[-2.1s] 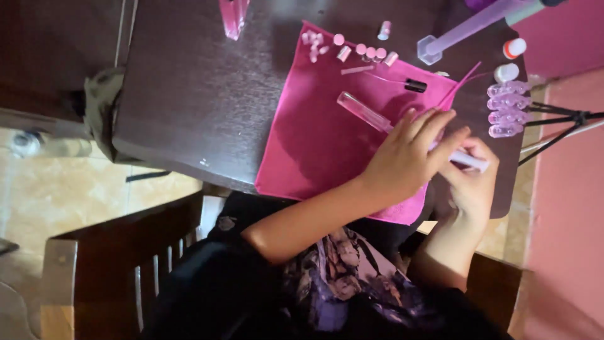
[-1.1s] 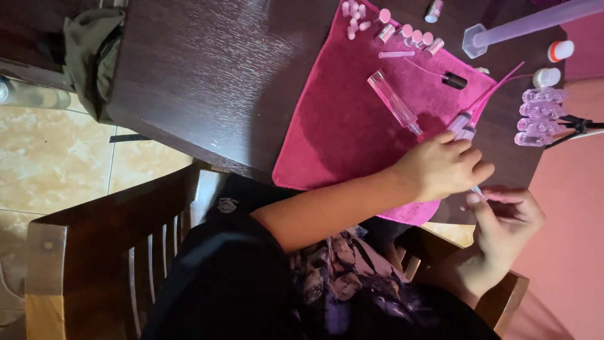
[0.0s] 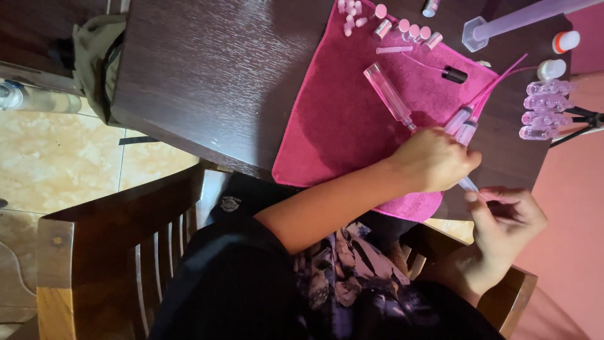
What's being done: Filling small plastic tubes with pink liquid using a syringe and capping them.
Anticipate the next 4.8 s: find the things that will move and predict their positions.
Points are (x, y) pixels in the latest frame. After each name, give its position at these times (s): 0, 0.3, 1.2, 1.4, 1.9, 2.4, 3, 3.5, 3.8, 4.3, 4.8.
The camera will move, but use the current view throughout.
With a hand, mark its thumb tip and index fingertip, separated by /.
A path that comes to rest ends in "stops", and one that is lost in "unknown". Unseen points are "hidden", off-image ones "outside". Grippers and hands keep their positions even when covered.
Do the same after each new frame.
large syringe with metal needle: (449, 165) (448, 170) (448, 176) (449, 177) (450, 181) (452, 182) (450, 182) (451, 184) (452, 185) (454, 190) (454, 193)
left hand: (452, 164)/(456, 165) (454, 167)/(454, 170) (458, 175)/(457, 174) (461, 176)/(459, 175) (462, 178)/(460, 176) (461, 177)/(460, 177) (458, 175)/(458, 177) (458, 175)/(457, 177) (458, 176)/(456, 178) (458, 177)/(457, 178) (458, 181)/(457, 179)
right hand: (472, 191)/(486, 197) (470, 197)/(485, 203) (472, 205)/(487, 209) (476, 208)/(491, 212) (477, 210)/(495, 217) (479, 214)/(497, 218) (478, 216)/(496, 221) (477, 220)/(496, 223) (479, 222)/(499, 226) (483, 226)/(504, 234) (484, 232)/(507, 242)

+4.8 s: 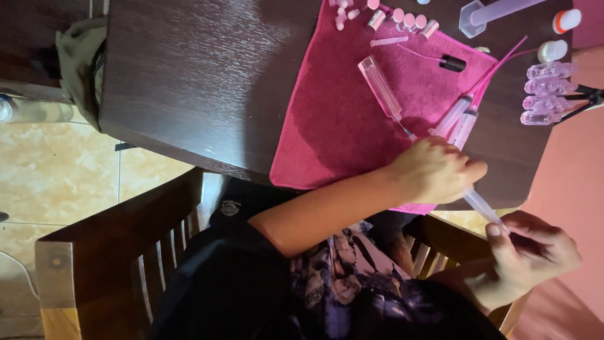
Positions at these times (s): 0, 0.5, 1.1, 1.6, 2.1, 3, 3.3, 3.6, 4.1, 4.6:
large syringe with metal needle: (462, 185) (462, 188) (463, 190) (463, 190) (478, 177) outside outside outside (573, 26) (554, 26)
small clear rectangular tube bottle: (380, 87) (380, 87) (380, 87) (380, 87) (380, 87) (404, 91) (422, 59) (421, 57) (430, 61) (430, 61)
left hand: (465, 173)/(464, 171) (463, 175)/(464, 175) (463, 174)/(464, 173) (458, 173)/(461, 173) (478, 167)/(498, 166) (397, 88)/(404, 85) (414, 74)/(426, 49) (410, 77)/(424, 48) (409, 82)/(429, 44) (415, 80)/(424, 12)
right hand: (494, 224)/(517, 233) (499, 229)/(518, 231) (503, 231)/(518, 231) (504, 232)/(520, 234) (551, 220)/(555, 221) (557, 184)/(572, 165) outside (583, 53)/(598, 42) (489, 70)/(497, 61) (470, 90)/(500, 55)

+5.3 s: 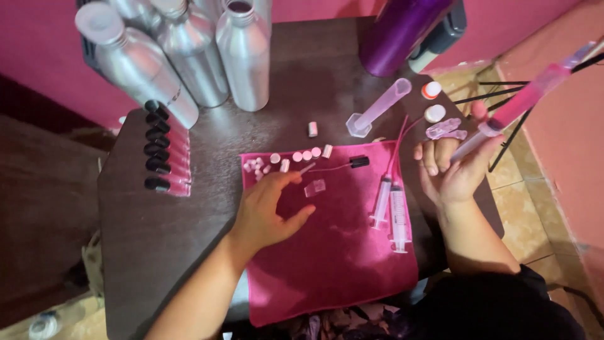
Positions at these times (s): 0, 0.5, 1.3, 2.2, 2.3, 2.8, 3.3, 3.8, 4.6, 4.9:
large syringe with metal needle: (507, 114) (521, 102) (387, 158) (382, 162) (383, 162) (381, 166) (380, 169) (380, 170) (390, 167) (395, 170)
left hand: (311, 205)/(298, 177) (304, 209)/(292, 182) (304, 201)/(300, 177) (295, 202)/(300, 177) (295, 202)/(300, 179) (296, 204)/(302, 182) (295, 202)/(301, 182) (295, 203)/(302, 182) (308, 215)/(305, 199) (347, 228)/(325, 232)
right hand: (503, 143)/(475, 105) (523, 119)/(495, 105) (370, 172)/(370, 165) (368, 179)/(367, 171) (369, 180)/(367, 172) (366, 182)/(365, 176) (366, 184)/(365, 178) (364, 185)/(363, 179) (384, 186)/(369, 179) (386, 189)/(373, 183)

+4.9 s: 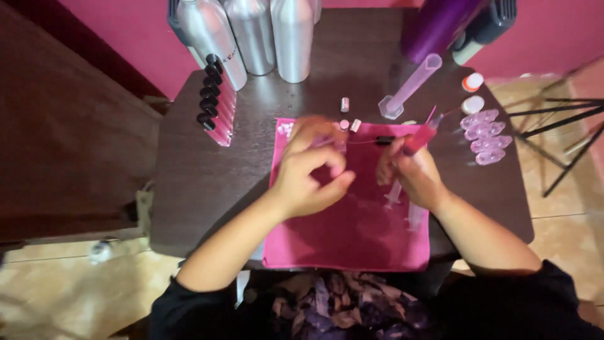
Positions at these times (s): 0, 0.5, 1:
left hand: (353, 171)/(333, 175) (443, 131)/(435, 82) (441, 135)/(422, 68)
right hand: (402, 161)/(392, 156) (396, 155)/(394, 168) (403, 159)/(392, 172)

